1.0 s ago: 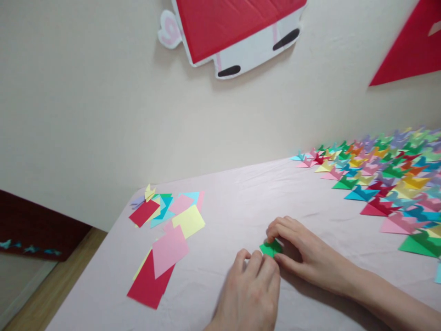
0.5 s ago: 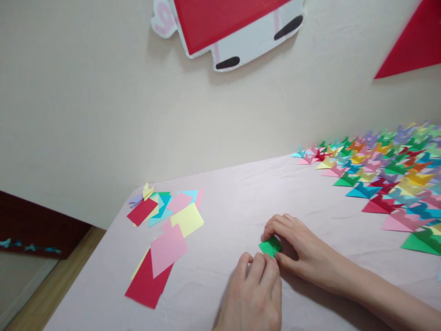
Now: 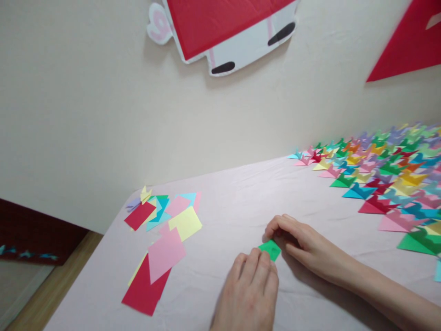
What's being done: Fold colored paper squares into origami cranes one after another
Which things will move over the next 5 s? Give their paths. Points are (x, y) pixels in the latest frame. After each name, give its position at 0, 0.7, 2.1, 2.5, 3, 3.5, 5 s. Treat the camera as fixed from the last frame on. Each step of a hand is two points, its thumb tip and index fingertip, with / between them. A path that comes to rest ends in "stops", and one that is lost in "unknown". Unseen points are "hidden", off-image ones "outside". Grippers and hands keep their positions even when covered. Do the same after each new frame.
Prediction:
green origami paper: (271, 250) (259, 258) (257, 254) (257, 254) (256, 254) (257, 256) (257, 257)
left hand: (270, 281)/(273, 264) (268, 268)/(258, 253) (249, 253)/(250, 258) (247, 252)/(249, 257) (246, 252)/(248, 258) (248, 254)/(251, 254) (248, 253)/(249, 252)
right hand: (281, 239)/(271, 243) (278, 248)/(275, 254) (266, 255)/(268, 266) (266, 255)/(268, 264) (267, 257)/(269, 264) (270, 257)/(262, 264) (277, 258)/(258, 254)

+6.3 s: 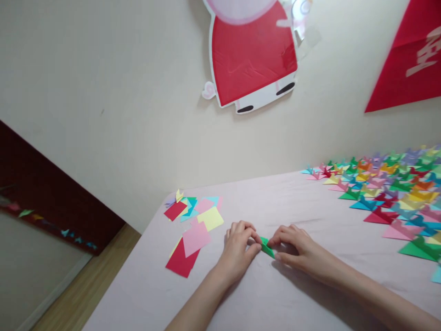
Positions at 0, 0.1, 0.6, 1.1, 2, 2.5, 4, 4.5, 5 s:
green origami paper: (267, 247) (270, 243) (280, 224) (277, 227) (274, 223) (276, 225) (273, 230) (272, 232) (277, 233)
left hand: (256, 244)/(261, 245) (261, 237)/(264, 239) (277, 221)/(275, 228) (274, 219)/(271, 231) (274, 225)/(274, 226) (278, 228)/(277, 231) (260, 231)/(273, 230) (264, 233)/(277, 229) (268, 231)/(273, 233)
right hand: (278, 255)/(270, 252) (276, 254)/(272, 249) (277, 227)/(286, 237) (277, 228)/(279, 235) (279, 224)/(275, 225) (280, 222)/(284, 225) (279, 233)/(274, 235) (275, 231)/(274, 235) (289, 232)/(279, 234)

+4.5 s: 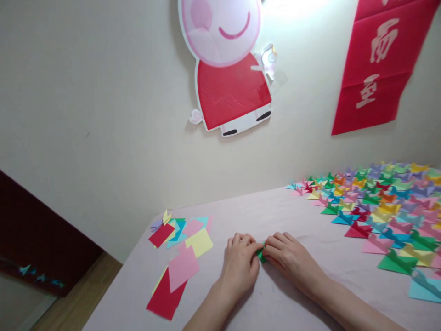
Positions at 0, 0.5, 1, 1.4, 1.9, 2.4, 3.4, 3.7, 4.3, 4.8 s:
green origami paper: (263, 255) (268, 256) (270, 256) (265, 253) (265, 256) (265, 255) (260, 238) (259, 242) stops
left hand: (255, 257)/(267, 251) (259, 254)/(264, 256) (265, 249)/(266, 252) (263, 247)/(263, 249) (260, 244)/(263, 249) (258, 243)/(261, 248) (258, 241)/(252, 229) (258, 247)/(258, 232) (260, 244)/(256, 230) (256, 242)/(255, 230)
right hand: (266, 253)/(265, 258) (279, 254)/(269, 257) (273, 247)/(273, 252) (269, 247)/(271, 252) (270, 248)/(266, 248) (268, 245)/(268, 250) (264, 233)/(270, 239) (264, 241)/(258, 240) (263, 238)/(260, 242) (260, 237)/(263, 243)

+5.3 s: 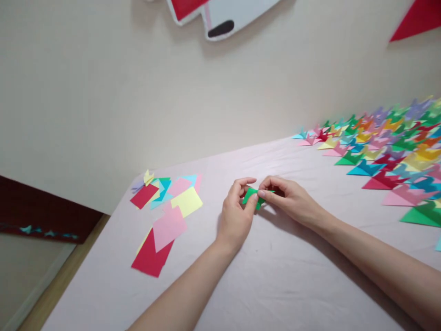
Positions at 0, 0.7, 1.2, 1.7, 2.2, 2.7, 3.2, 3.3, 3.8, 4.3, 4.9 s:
green origami paper: (253, 198) (254, 193) (257, 202) (260, 210) (261, 210) (259, 209) (264, 208) (264, 207) (263, 207) (263, 204) (261, 208)
left hand: (255, 196)/(253, 183) (245, 188)/(241, 181) (236, 195)/(244, 183) (247, 211)/(265, 209) (248, 215)/(268, 210) (253, 217)/(268, 213) (258, 204)/(262, 207) (258, 203)/(261, 208) (259, 202)/(260, 206) (258, 200)/(258, 205) (258, 195)/(260, 203)
right hand: (256, 192)/(260, 195) (268, 186)/(257, 183) (257, 194)/(259, 189) (274, 212)/(265, 215) (268, 212)/(263, 217) (267, 210)/(266, 218) (271, 197)/(271, 203) (271, 197)/(273, 204) (267, 202)/(270, 205) (270, 198)/(270, 204) (267, 201)/(266, 202)

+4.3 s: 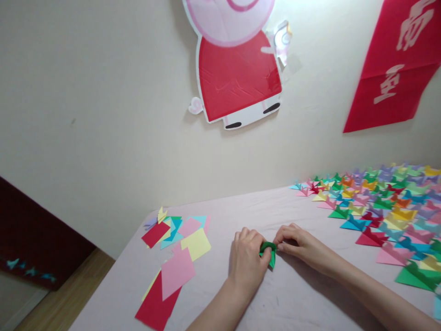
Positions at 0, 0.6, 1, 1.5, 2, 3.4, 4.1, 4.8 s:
green origami paper: (269, 252) (268, 256) (267, 252) (269, 256) (269, 231) (272, 241) (269, 237) (263, 241)
left hand: (265, 246)/(265, 252) (265, 241)/(267, 250) (268, 250)/(270, 250) (268, 239)/(272, 249) (268, 238)/(257, 224) (275, 239)/(280, 243) (274, 240)/(280, 242) (268, 236)/(271, 245)
right hand: (275, 246)/(276, 252) (274, 248)/(273, 250) (272, 248)/(271, 249) (272, 248)/(272, 249) (274, 229)/(280, 236) (272, 237)/(272, 244) (269, 233)/(273, 241) (269, 232)/(275, 240)

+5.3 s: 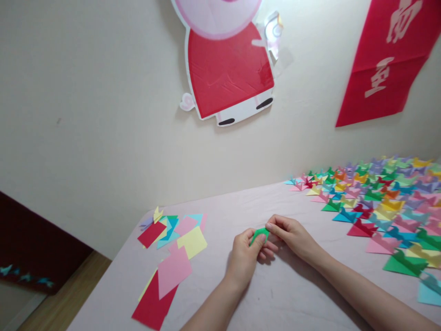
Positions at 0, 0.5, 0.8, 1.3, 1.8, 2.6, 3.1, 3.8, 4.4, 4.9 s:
green origami paper: (259, 236) (259, 236) (261, 236) (259, 234) (257, 236) (258, 237) (258, 240) (261, 238) (255, 229) (257, 227)
left hand: (267, 232)/(268, 241) (272, 237)/(269, 241) (263, 229)/(266, 239) (261, 228)/(264, 239) (262, 235)/(255, 232) (255, 234)/(258, 238) (258, 237)/(260, 239) (257, 235)/(259, 240) (249, 229)/(250, 236) (253, 228)/(254, 235)
right hand: (265, 224)/(272, 235) (265, 227)/(266, 224) (267, 227)/(267, 231) (264, 234)/(263, 239) (264, 231)/(262, 232) (263, 230)/(264, 236) (262, 232)/(264, 239) (264, 230)/(266, 236) (273, 216)/(276, 224) (261, 228)/(258, 233)

